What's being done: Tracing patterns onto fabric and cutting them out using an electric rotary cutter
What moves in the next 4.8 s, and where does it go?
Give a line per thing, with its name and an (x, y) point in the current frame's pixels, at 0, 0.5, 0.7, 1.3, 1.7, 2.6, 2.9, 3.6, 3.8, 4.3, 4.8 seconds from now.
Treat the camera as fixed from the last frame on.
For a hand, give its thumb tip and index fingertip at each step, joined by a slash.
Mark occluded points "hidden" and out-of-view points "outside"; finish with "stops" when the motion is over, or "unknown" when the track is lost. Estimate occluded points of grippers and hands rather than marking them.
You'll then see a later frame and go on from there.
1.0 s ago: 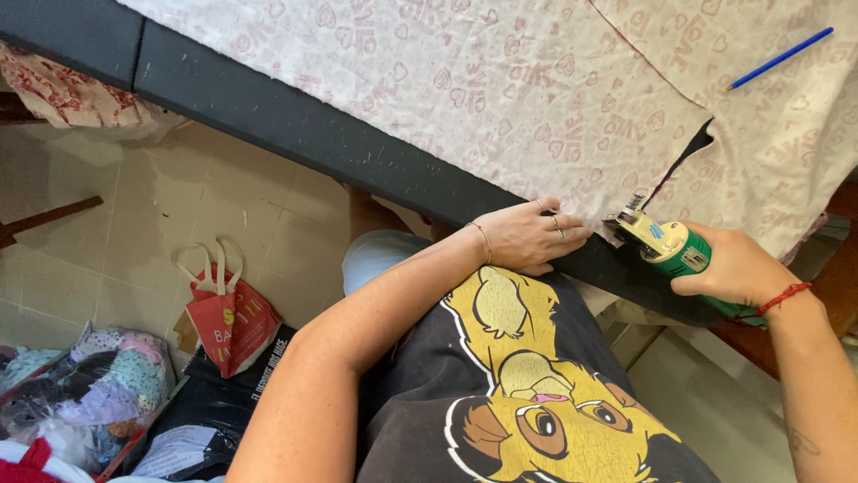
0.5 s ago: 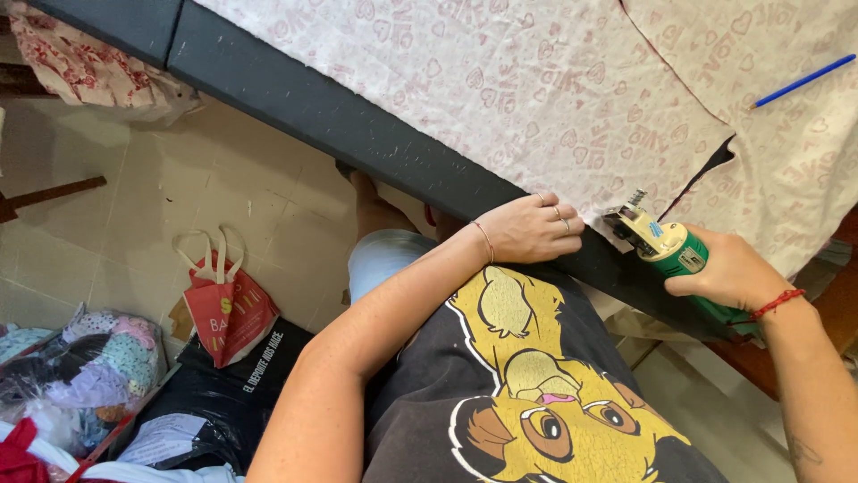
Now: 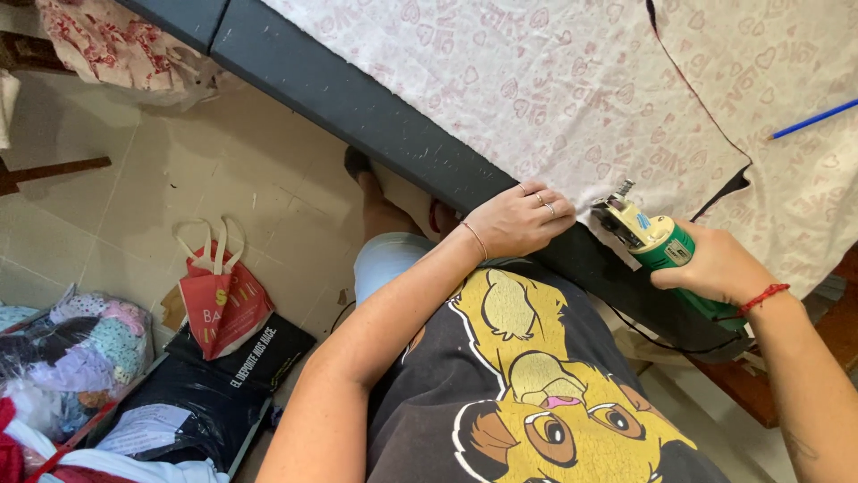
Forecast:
green electric rotary cutter: (662, 251) (634, 223) (624, 211) (579, 176) (560, 160) (466, 72) (422, 30) outside outside outside outside
long strip of pink-printed white fabric: (595, 223) (576, 233) (573, 230) (566, 216) (510, 166) (450, 118) (442, 111) (436, 105) (444, 107) (302, 64) (207, 46)
left hand: (562, 223)/(575, 218) (551, 229)/(566, 221) (551, 228)/(562, 222) (544, 233)/(561, 226) (420, 116)/(429, 114) (389, 112)/(397, 101) (387, 112)/(395, 99) (406, 119)/(411, 98) (410, 117)/(415, 89) (221, 50)/(221, 54) outside
right hand: (659, 280)/(652, 245) (633, 256)/(622, 214) (622, 245)/(618, 211) (572, 205)/(583, 185) (556, 193)/(565, 174) (459, 109)/(475, 92) (417, 73)/(438, 61) outside outside outside outside

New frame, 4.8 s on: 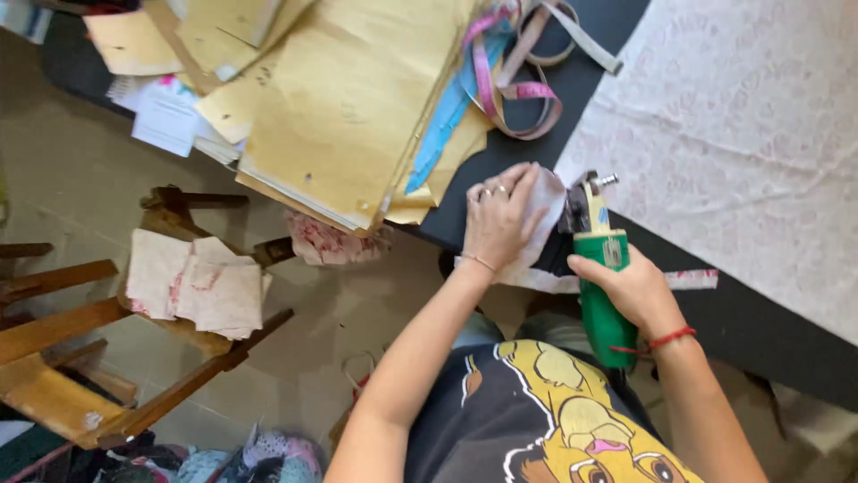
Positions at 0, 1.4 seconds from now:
green electric rotary cutter: (601, 262) (598, 167)
short strip of pink-printed white fabric: (547, 204) (549, 164)
left hand: (544, 212)/(538, 171) (527, 194)/(522, 195)
right hand: (565, 266)/(595, 270) (585, 136)/(581, 160)

